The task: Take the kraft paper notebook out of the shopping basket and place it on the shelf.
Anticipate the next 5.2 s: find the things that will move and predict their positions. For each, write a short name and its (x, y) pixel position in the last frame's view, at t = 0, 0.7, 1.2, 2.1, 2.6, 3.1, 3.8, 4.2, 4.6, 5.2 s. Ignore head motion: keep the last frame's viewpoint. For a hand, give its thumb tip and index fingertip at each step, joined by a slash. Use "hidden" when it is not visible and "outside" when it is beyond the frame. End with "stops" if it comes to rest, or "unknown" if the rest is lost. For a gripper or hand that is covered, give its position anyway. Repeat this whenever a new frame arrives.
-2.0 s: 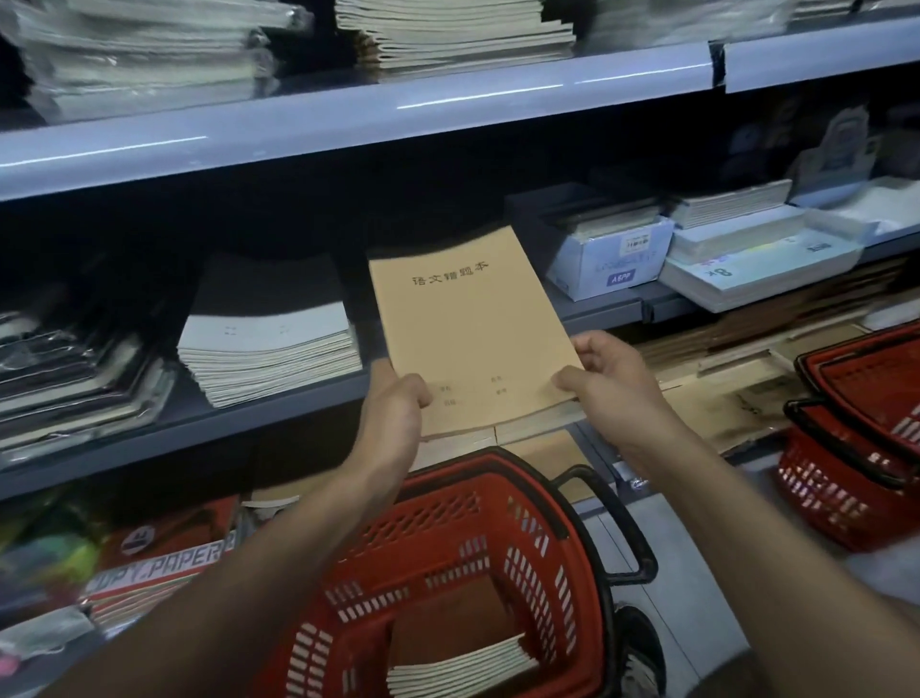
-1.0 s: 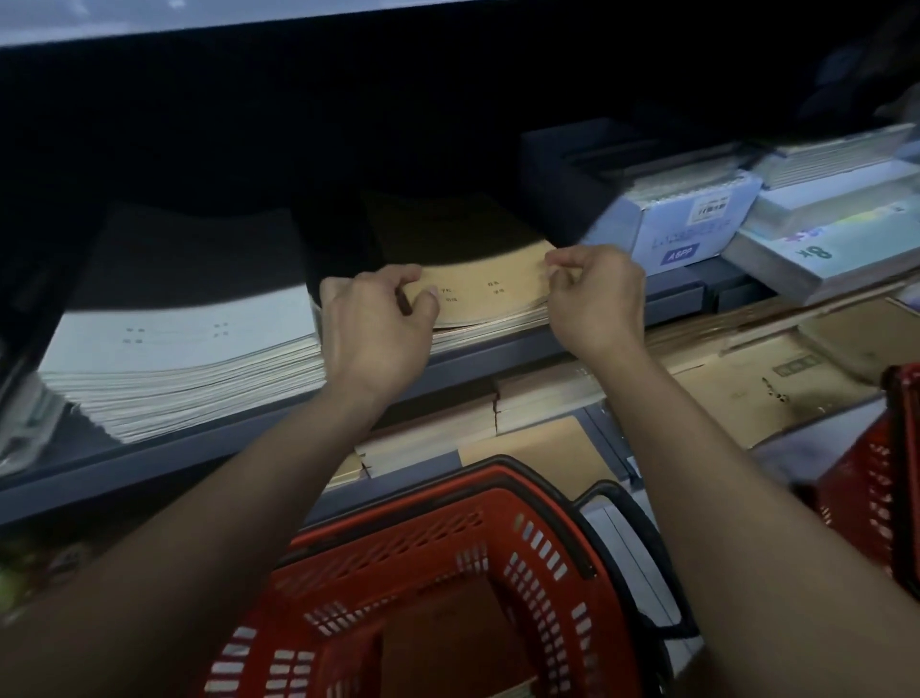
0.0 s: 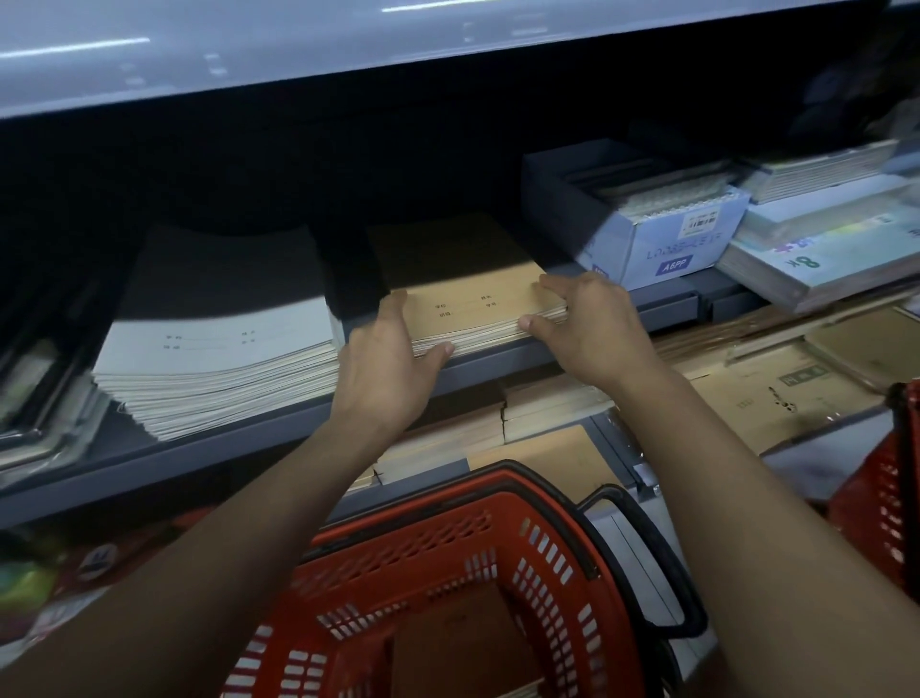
kraft paper notebook: (460, 645) (460, 645) (460, 645) (460, 645) (455, 654) (454, 656) (454, 658) (476, 647) (509, 585) (503, 418)
left hand: (452, 338)/(404, 286) (429, 414)/(377, 331) (380, 519)/(324, 434) (362, 668)/(357, 664) outside/(369, 689) outside outside outside outside/(465, 693) (420, 529)/(435, 515)
right hand: (522, 318)/(544, 275) (559, 368)/(580, 321) (537, 472)/(556, 402) (502, 613)/(514, 598) (505, 666)/(515, 650) (498, 640)/(496, 647) (533, 683)/(504, 671) outside/(532, 678) (634, 665)/(607, 617) (630, 512)/(624, 472)

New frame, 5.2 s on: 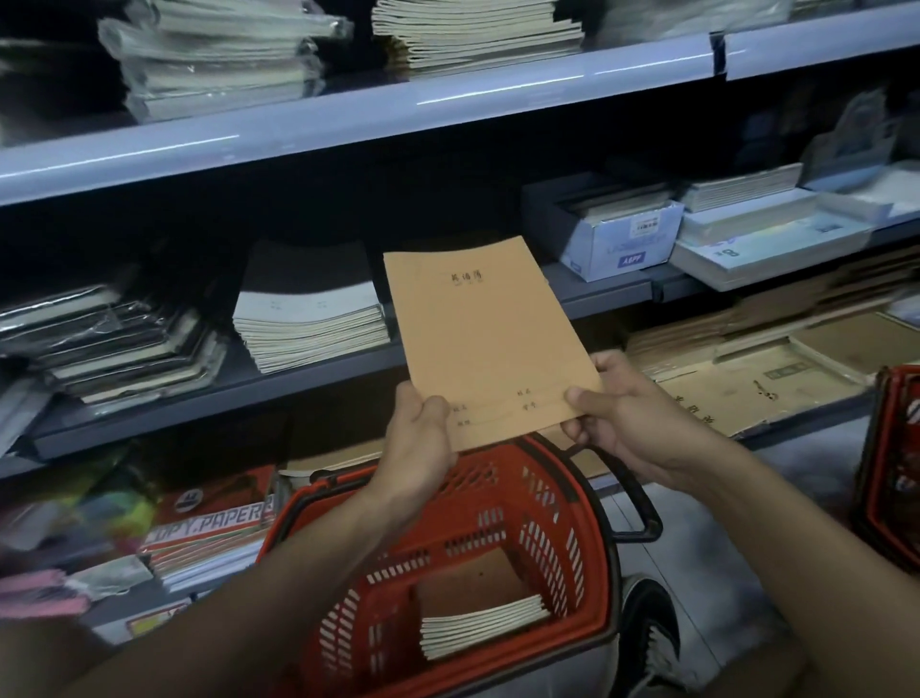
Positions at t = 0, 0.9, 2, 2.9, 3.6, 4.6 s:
kraft paper notebook: (486, 338) (472, 256) (463, 265) stops
left hand: (431, 397)/(442, 394) (437, 267)/(412, 251) (462, 296)/(432, 275) (448, 322)/(423, 277) (417, 368)/(383, 311) (405, 486)/(381, 443)
right hand: (567, 395)/(565, 373) (528, 255)/(528, 232) (498, 291)/(520, 265) (510, 296)/(537, 264) (516, 341)/(541, 298) (469, 473)/(480, 440)

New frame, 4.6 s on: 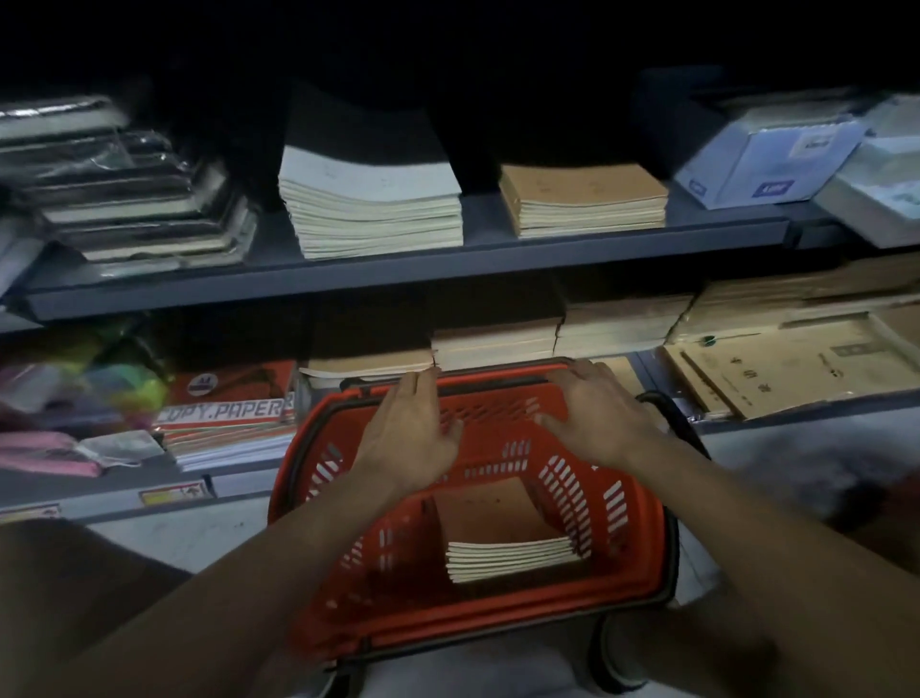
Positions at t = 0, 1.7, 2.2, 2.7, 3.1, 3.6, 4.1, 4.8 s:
kraft paper notebook: (493, 512) hidden (493, 513) (511, 481) (542, 441) (587, 356) (600, 233) (593, 119)

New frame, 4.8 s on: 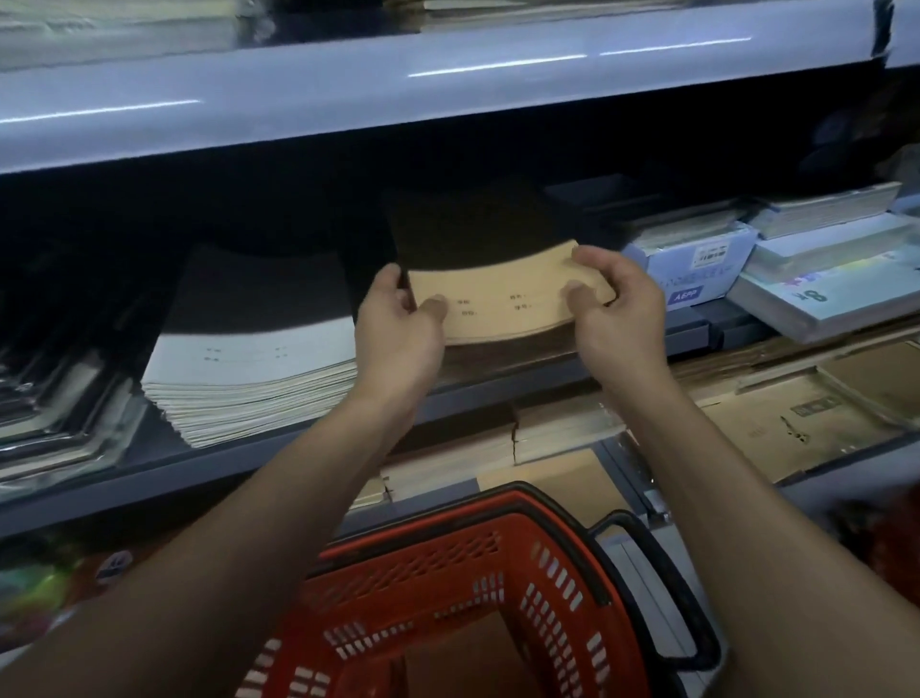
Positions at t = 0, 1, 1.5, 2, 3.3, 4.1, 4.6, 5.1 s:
kraft paper notebook: (489, 265) (476, 290) (476, 287) (483, 292) stops
kraft paper notebook: (466, 661) (466, 661) (466, 661) (466, 661) (466, 661) (473, 682) (476, 689) (463, 658)
left hand: (433, 297)/(433, 269) (481, 340)/(426, 287) (473, 341)/(437, 302) (465, 384)/(425, 316) (400, 596)/(360, 527) outside outside outside
right hand: (577, 284)/(576, 250) (514, 329)/(553, 284) (519, 326)/(545, 288) (530, 335)/(565, 286) (485, 573)/(501, 512) (525, 690)/(537, 690) (523, 683)/(533, 690) outside/(471, 692)

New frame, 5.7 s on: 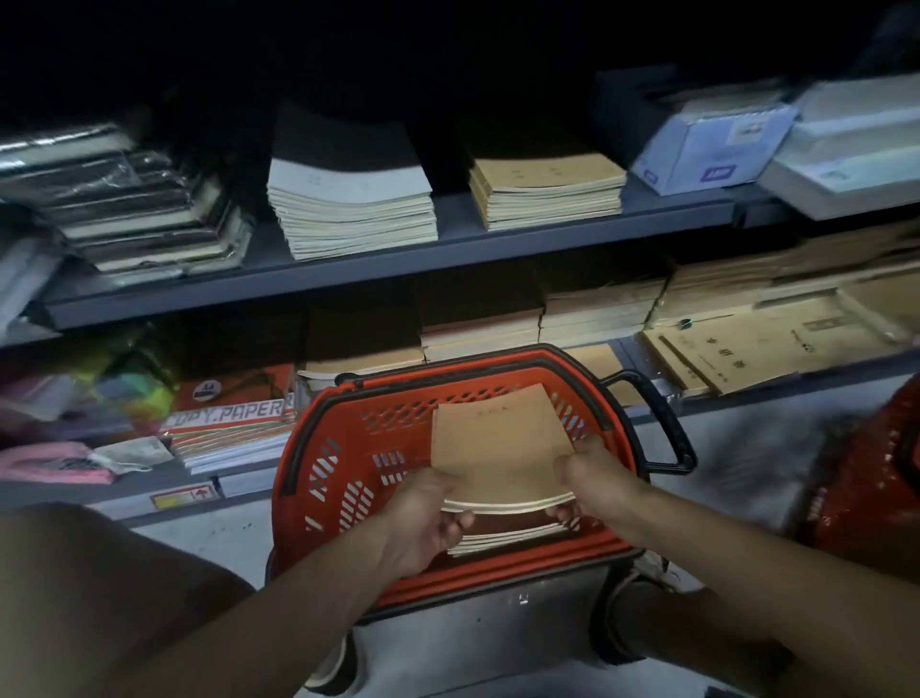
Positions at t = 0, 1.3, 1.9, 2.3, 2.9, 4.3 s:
kraft paper notebook: (500, 449) (548, 185) (529, 135) (541, 135) (528, 148) (530, 144)
left hand: (466, 484)/(474, 477) (487, 273)/(492, 220) (512, 179)/(476, 125) (522, 177)/(488, 133) (521, 175)/(481, 135) (514, 177)/(483, 143)
right hand: (554, 466)/(553, 451) (621, 257)/(631, 216) (607, 159)/(605, 120) (611, 151)/(612, 116) (584, 162)/(593, 149) (578, 176)/(600, 158)

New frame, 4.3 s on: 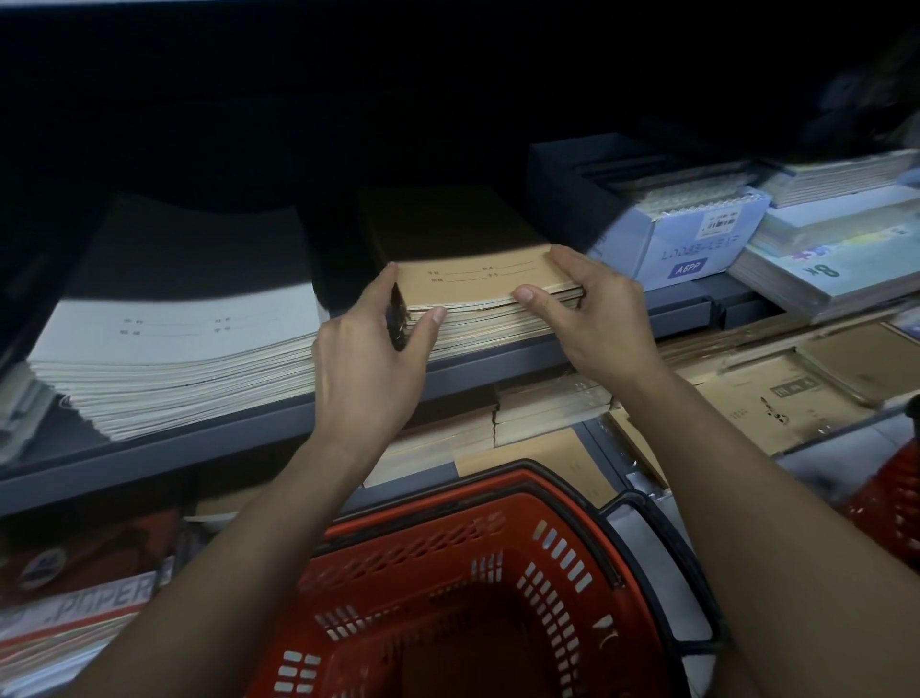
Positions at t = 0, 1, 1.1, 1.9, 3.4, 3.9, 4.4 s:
kraft paper notebook: (469, 665) (469, 665) (469, 665) (469, 665) (464, 690) (471, 663) (488, 641)
left hand: (438, 304)/(393, 256) (388, 467)/(335, 364) (372, 498)/(327, 395) (358, 631)/(341, 549) outside unknown
right hand: (525, 290)/(550, 260) (544, 356)/(591, 288) (543, 379)/(588, 310) (484, 544)/(505, 493) outside/(526, 682) outside outside/(558, 685)

